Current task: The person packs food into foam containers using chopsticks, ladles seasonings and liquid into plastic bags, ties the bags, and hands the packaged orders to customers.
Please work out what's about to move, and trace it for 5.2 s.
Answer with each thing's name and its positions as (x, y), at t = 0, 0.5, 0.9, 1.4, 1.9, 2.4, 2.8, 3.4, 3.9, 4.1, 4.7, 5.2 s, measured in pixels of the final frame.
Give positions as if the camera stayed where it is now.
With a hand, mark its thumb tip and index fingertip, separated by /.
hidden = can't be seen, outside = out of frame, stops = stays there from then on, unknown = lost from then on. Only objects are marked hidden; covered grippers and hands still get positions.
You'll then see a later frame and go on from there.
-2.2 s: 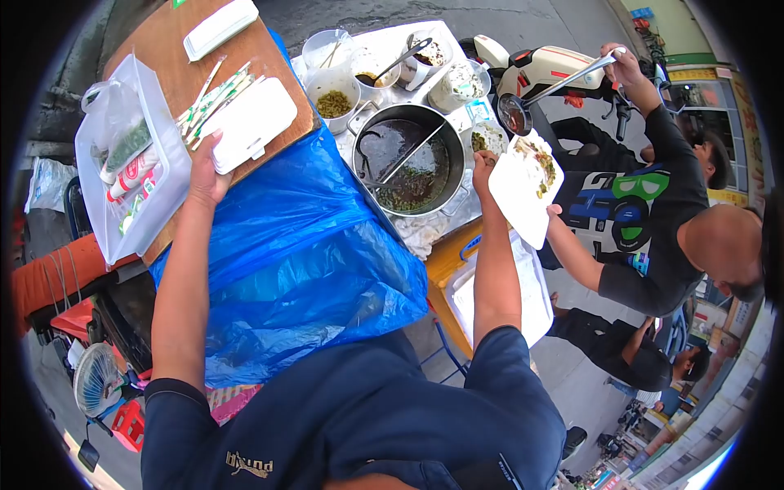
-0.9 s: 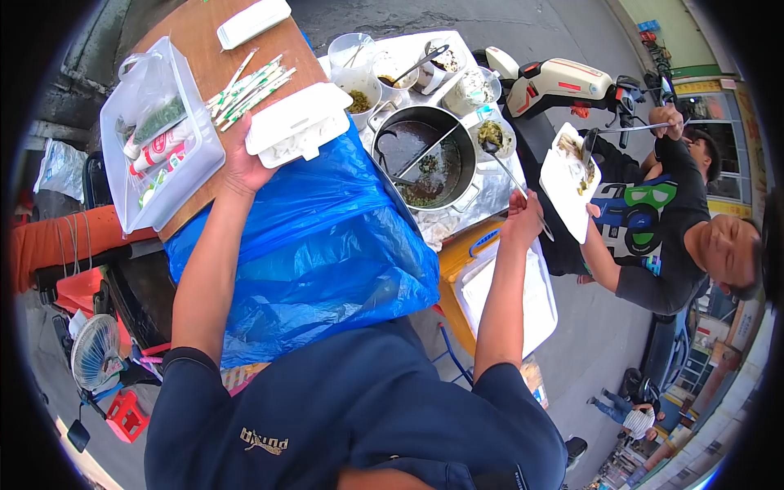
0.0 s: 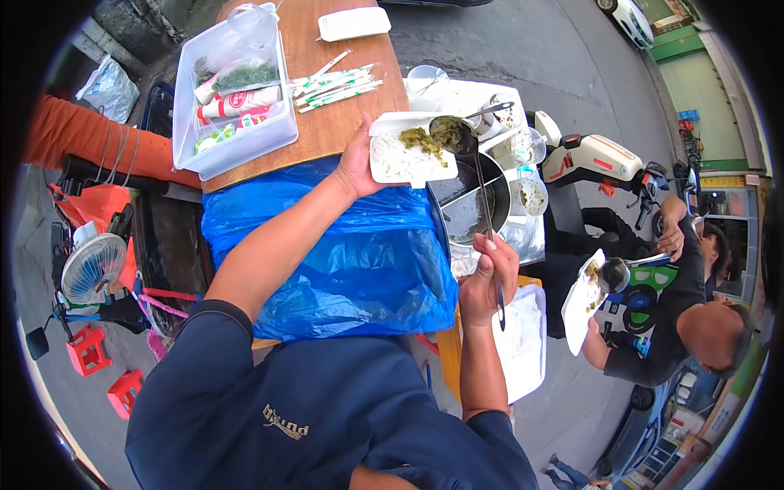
white foam clamshell container with noodles and pickles: (412, 149) (415, 159) (430, 251) (490, 346) (491, 387) (513, 377) stops
long-handled metal ladle: (483, 200) (539, 229) (539, 201) stops
clear plastic carrier bag: hidden hidden hidden hidden hidden hidden hidden (415, 295) (419, 363) (422, 392) (428, 425) (447, 425)
left hand: (366, 107)/(416, 117) (375, 118)/(416, 134) (430, 208)/(449, 215) (508, 324)/(505, 329) (500, 385)/(499, 384) (427, 385)/(423, 384) (385, 381)/(381, 379) (333, 362)/(335, 360) (401, 373)/(404, 360) (424, 393)/(423, 381) (441, 433)/(443, 427) (465, 435)/(466, 426)
right hand: (506, 247)/(507, 233) (557, 243)/(550, 236) (507, 235)/(498, 229) (501, 368)/(501, 345) (499, 398)/(497, 388) (515, 387)/(518, 389) (466, 393)/(467, 392) (414, 299)/(417, 297) (424, 384)/(425, 389) (426, 409)/(427, 413) (441, 438)/(445, 443) (454, 437)/(450, 440)

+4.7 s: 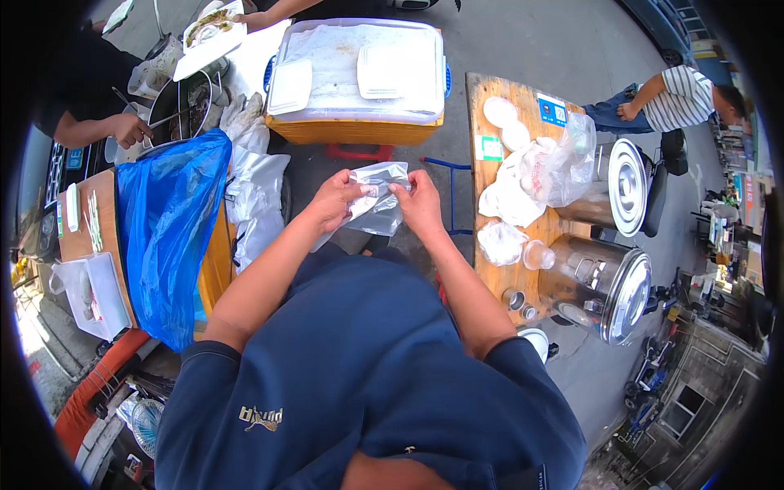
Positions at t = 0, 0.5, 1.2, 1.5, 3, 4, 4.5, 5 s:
white foam clamshell container with noodles and pickles: (383, 71) (383, 71) (383, 71) (383, 71) (368, 80) (376, 82) stops
clear plastic carrier bag: (375, 197) (373, 172) (335, 142) (342, 125) (367, 88) (378, 84) stops
small clear plastic sauce bag: hidden hidden hidden hidden hidden (264, 181) (309, 184) (360, 197)
left hand: (371, 184)/(368, 178) (375, 151)/(376, 146) (309, 116)/(313, 100) (292, 101)/(299, 100) (335, 85)/(339, 88) (253, 190)/(247, 181) (271, 164)/(291, 161) (346, 188)/(348, 182)
right hand: (396, 185)/(412, 183) (386, 168)/(394, 174) (361, 119)/(357, 117) (386, 95)/(383, 102) (365, 71)/(368, 59) (274, 175)/(281, 169) (312, 149)/(327, 154) (368, 161)/(381, 168)

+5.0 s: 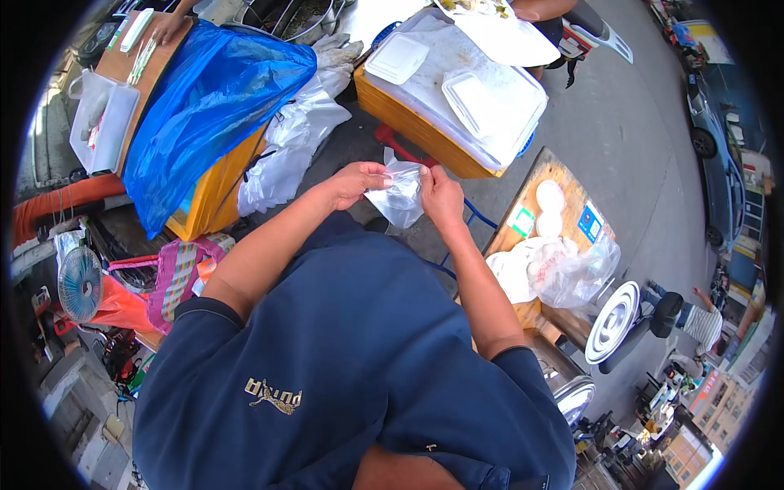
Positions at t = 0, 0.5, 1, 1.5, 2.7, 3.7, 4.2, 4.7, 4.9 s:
small clear plastic sauce bag: (399, 192) (412, 165) (386, 173) (383, 142) (316, 14) (322, 22) (319, 18) (324, 20) (325, 24)
small empty clear plastic bag: hidden (362, 149) (198, 83) (193, 96) stops
left hand: (394, 176)/(396, 172) (350, 139)/(354, 135) (176, 103)/(179, 93) (347, 128)/(360, 100) outside (299, 35)/(305, 34) (310, 27)/(307, 31) (305, 36)/(311, 29) (305, 39)/(313, 31)
right hand: (427, 166)/(433, 179) (451, 154)/(450, 169) (414, 143)/(410, 154) (405, 107)/(394, 119) (361, 37)/(372, 35) outside outside outside outside

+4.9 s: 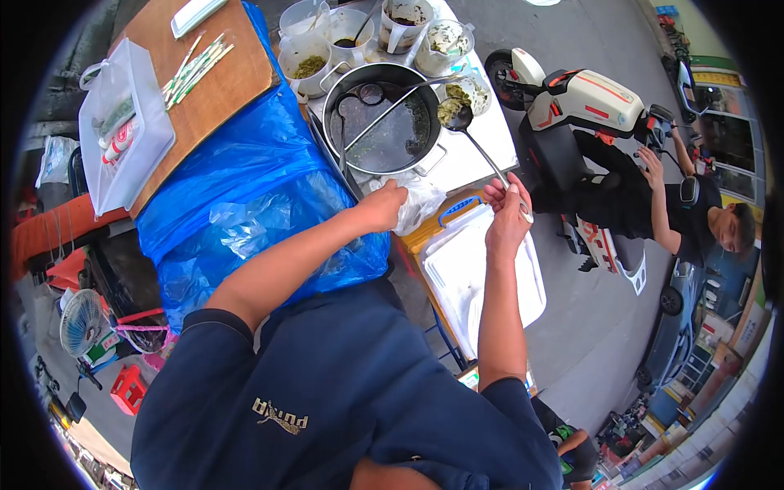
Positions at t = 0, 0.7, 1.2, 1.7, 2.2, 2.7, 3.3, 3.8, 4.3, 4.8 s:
long-handled metal ladle: (485, 156) (416, 171) (462, 216) (428, 235) (455, 229) (408, 152) (434, 175) (454, 222) (449, 213) (425, 163)
small clear plastic sauce bag: (418, 202) (406, 202) (406, 203) (405, 208) (401, 204) (399, 196) (406, 192) (401, 203) (403, 198) (403, 192)
left hand: (390, 207)/(402, 199) (397, 209)/(397, 190) (396, 205)/(399, 181) (394, 203)/(394, 174) (381, 193)/(387, 177) (391, 202)/(396, 174) (392, 200)/(397, 173) (394, 195)/(393, 160) stops
right hand: (516, 178)/(510, 167) (443, 176)/(437, 170) (492, 234)/(485, 223) (428, 265)/(427, 254) (497, 252)/(487, 243) (421, 168)/(418, 162) (468, 189)/(461, 182) (482, 241)/(475, 231) (472, 239)/(469, 228) (438, 173)/(435, 167)

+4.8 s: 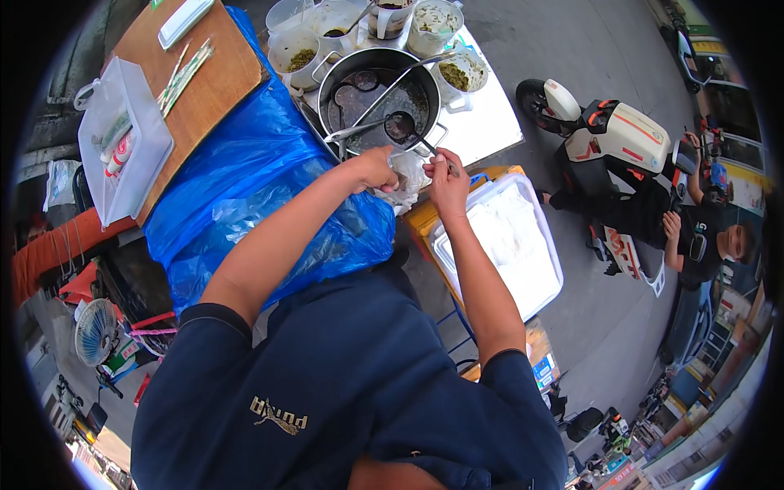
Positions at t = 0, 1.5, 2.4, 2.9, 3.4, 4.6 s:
long-handled metal ladle: (426, 145) (429, 130) (386, 161) stops
small clear plastic sauce bag: (407, 178) (407, 178) (427, 230) (430, 314) (450, 348) (413, 287)
left hand: (397, 183)/(394, 148) (392, 189)/(393, 153) (434, 245)/(465, 234) (451, 373)/(482, 347) (473, 401)/(471, 383) (410, 313)/(408, 309)
right hand: (442, 154)/(438, 149) (454, 136)/(451, 133) (445, 256)/(446, 254) (464, 380)/(469, 378) (496, 398)/(503, 397) (430, 317)/(431, 316)

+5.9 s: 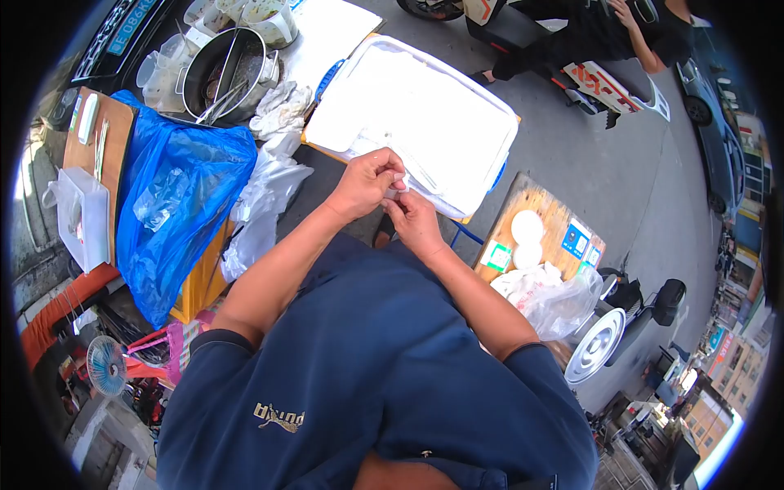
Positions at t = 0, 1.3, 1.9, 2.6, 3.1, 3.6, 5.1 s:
long-handled metal ladle: (228, 103) (228, 103) (228, 103) (228, 103) (228, 103) (222, 108) (252, 17)
small clear plastic sauce bag: (394, 186) (413, 138) stops
white foam clamshell container: (339, 122) (339, 122) (339, 122) (341, 116) (330, 107) (276, 133) (239, 45)
left hand: (400, 173)/(404, 170) (399, 123)/(400, 118) (406, 118)/(406, 118) (335, 118)/(313, 120) (321, 114)/(312, 106) (260, 126)/(271, 119) (235, 30)/(257, 19)
right hand: (391, 203)/(394, 191) (463, 171)/(472, 165) (490, 166)/(494, 168) (483, 153)/(490, 147) (310, 46)/(316, 39) (227, 100)/(224, 102) (258, 20)/(257, 21)

